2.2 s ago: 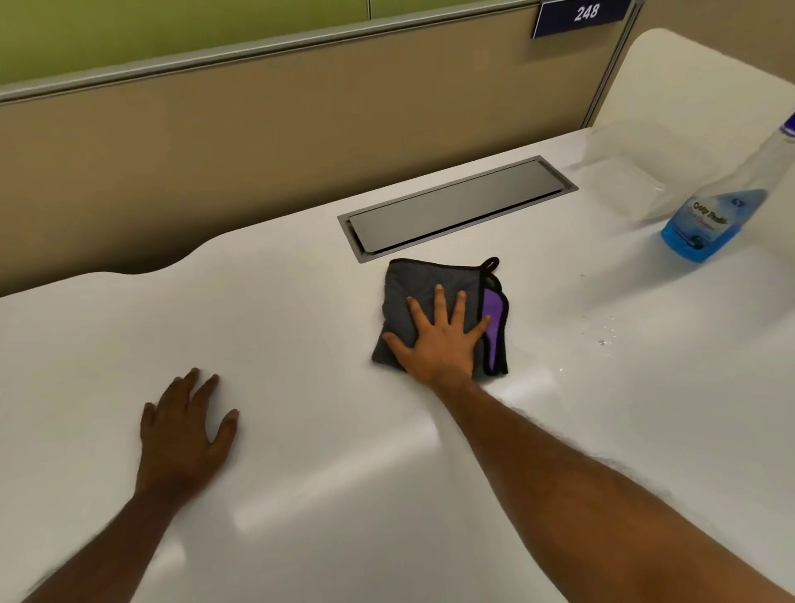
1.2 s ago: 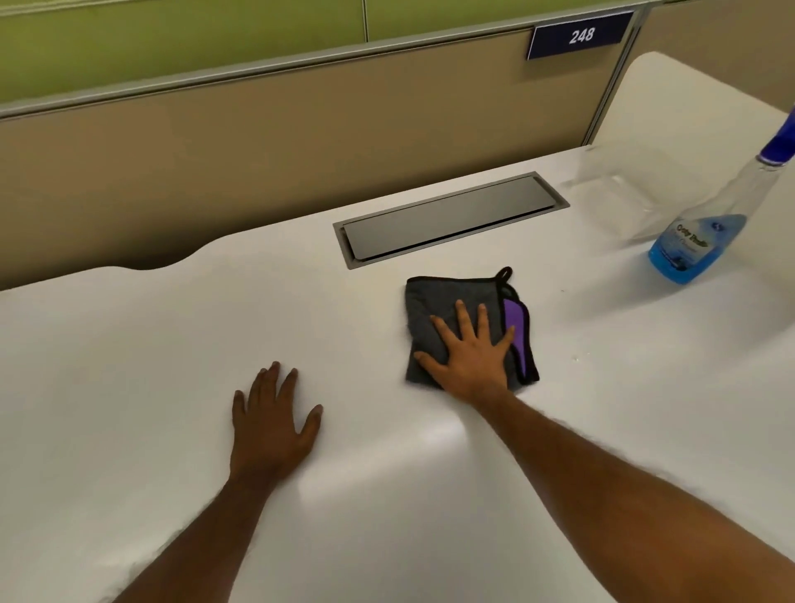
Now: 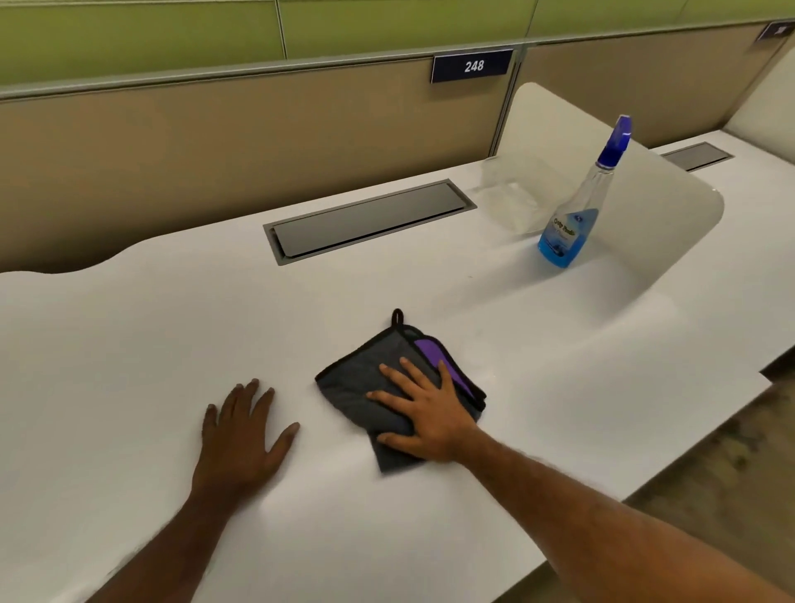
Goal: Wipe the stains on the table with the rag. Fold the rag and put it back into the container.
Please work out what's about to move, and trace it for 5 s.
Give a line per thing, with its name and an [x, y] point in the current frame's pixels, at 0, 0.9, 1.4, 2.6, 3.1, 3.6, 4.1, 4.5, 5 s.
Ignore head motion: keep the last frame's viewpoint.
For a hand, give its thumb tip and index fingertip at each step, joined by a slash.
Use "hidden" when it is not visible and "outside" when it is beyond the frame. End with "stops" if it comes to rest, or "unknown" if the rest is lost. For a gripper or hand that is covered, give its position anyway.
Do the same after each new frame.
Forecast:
grey and purple rag: [397, 392] [444, 339] [379, 393] [305, 465] [315, 459] [313, 460] [313, 411] [313, 372] [320, 344]
left hand: [294, 423]/[268, 395] [304, 419]/[277, 397] [271, 448]/[249, 422] [262, 466]/[242, 466] [275, 470]/[239, 453] [272, 476]/[240, 461] [255, 439]/[232, 407] [258, 403]/[227, 341] [245, 336]/[237, 314]
right hand: [383, 435]/[373, 389] [413, 367]/[416, 332] [360, 437]/[354, 390] [352, 432]/[365, 408] [342, 432]/[380, 391] [343, 436]/[367, 414] [366, 390]/[384, 341] [374, 382]/[372, 302] [385, 303]/[392, 279]

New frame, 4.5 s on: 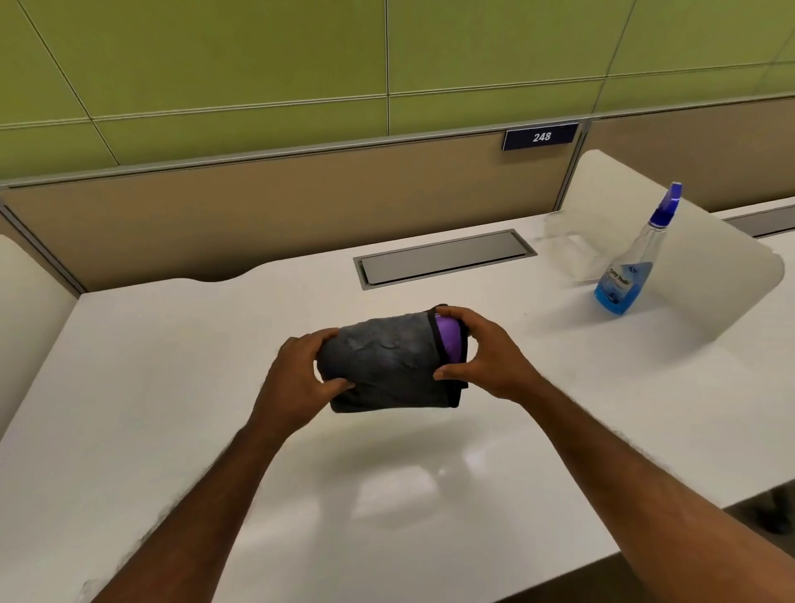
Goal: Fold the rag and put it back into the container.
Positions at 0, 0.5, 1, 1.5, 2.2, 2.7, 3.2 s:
grey and purple rag: [391, 362] [402, 337] [415, 359] [487, 359] [542, 315] [564, 233] [602, 155]
left hand: [351, 379]/[335, 332] [356, 324]/[349, 311] [364, 339]/[365, 344] [439, 343]/[434, 357] [510, 300]/[493, 310] [545, 210]/[518, 228] [580, 142]/[565, 154]
right hand: [435, 375]/[439, 317] [450, 311]/[457, 298] [459, 352]/[466, 338] [531, 338]/[537, 327] [582, 297]/[584, 287] [604, 215]/[603, 213] [642, 141]/[639, 140]

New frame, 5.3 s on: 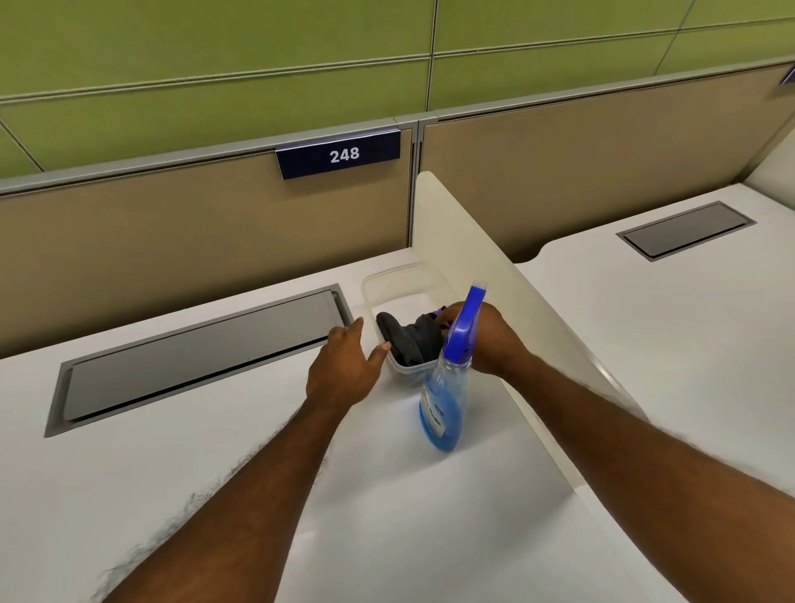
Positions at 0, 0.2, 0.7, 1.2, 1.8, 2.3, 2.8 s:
blue spray bottle: [451, 377] [451, 377] [451, 385] [451, 371] [450, 261] [418, 243] [400, 247]
left hand: [386, 340]/[357, 316] [350, 370]/[322, 348] [314, 497]/[289, 448] [325, 480]/[299, 435] [397, 346]/[370, 337] [394, 350]/[388, 345] [390, 348]/[385, 341]
right hand: [446, 344]/[448, 329] [469, 358]/[459, 342] [435, 389]/[459, 350] [430, 364]/[443, 342] [434, 244]/[435, 243] [408, 240]/[402, 235] [393, 244]/[387, 243]

